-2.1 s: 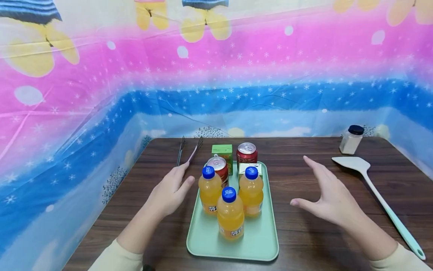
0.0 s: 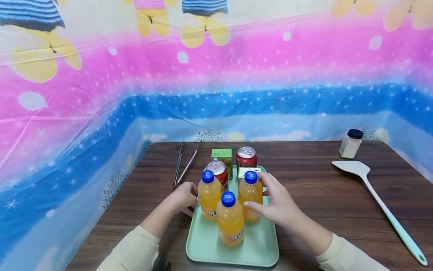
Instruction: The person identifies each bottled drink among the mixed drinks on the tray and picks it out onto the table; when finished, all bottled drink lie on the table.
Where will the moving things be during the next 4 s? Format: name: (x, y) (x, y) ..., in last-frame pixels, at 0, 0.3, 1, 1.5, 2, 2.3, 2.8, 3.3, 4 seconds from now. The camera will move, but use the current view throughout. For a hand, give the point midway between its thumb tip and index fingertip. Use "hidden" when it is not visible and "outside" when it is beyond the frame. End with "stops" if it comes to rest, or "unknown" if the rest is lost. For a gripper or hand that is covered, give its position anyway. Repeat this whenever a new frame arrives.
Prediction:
orange juice bottle with blue cap: (251, 196) (251, 197) (251, 197) (261, 196) (279, 200) (284, 200) (288, 190) (286, 174) (283, 167)
right hand: (241, 186) (242, 185) (243, 186) (253, 185) (270, 188) (276, 189) (280, 177) (277, 162) (275, 156)

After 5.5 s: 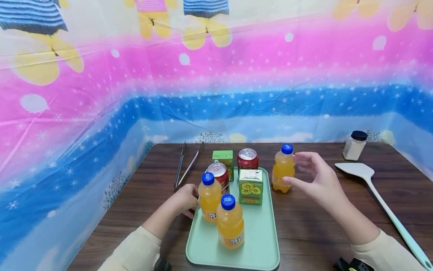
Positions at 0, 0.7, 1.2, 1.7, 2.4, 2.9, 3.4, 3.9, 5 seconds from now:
right hand: (283, 165) (269, 178) (248, 187) (234, 199) (226, 205) (223, 207) (223, 208) (223, 207) (226, 202)

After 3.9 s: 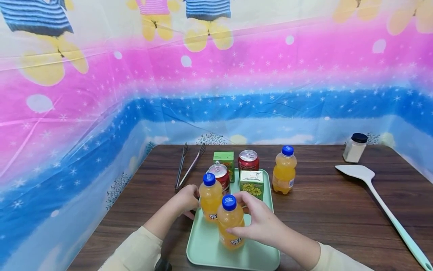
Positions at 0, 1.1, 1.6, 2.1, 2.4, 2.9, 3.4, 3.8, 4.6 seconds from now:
orange juice bottle with blue cap: (231, 224) (234, 217) (241, 217) (256, 218) (267, 220) (283, 223) (289, 217) (293, 203) (291, 194)
right hand: (224, 208) (227, 203) (233, 203) (249, 204) (259, 206) (273, 209) (279, 203) (284, 190) (283, 179)

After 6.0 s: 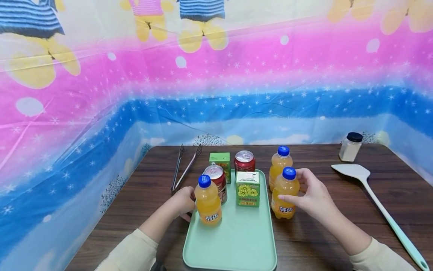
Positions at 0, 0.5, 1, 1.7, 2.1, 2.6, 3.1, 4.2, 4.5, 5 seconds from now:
right hand: (278, 180) (281, 181) (291, 182) (295, 184) (295, 185) (284, 199) (277, 206) (237, 196) (227, 191) (216, 187)

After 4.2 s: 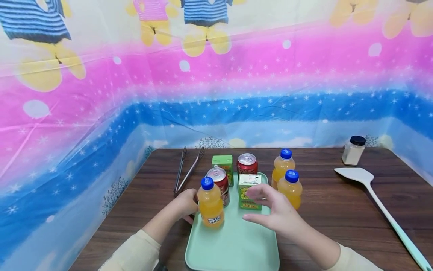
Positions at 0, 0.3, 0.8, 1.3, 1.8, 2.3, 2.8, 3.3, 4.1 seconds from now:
right hand: (240, 199) (230, 194) (219, 190) (212, 191) (206, 192) (203, 191) (203, 192) (204, 191) (208, 193)

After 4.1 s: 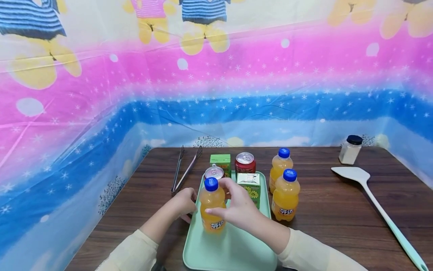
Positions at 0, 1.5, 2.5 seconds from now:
orange juice bottle with blue cap: (213, 206) (291, 226) (298, 231)
right hand: (206, 192) (281, 208) (288, 212)

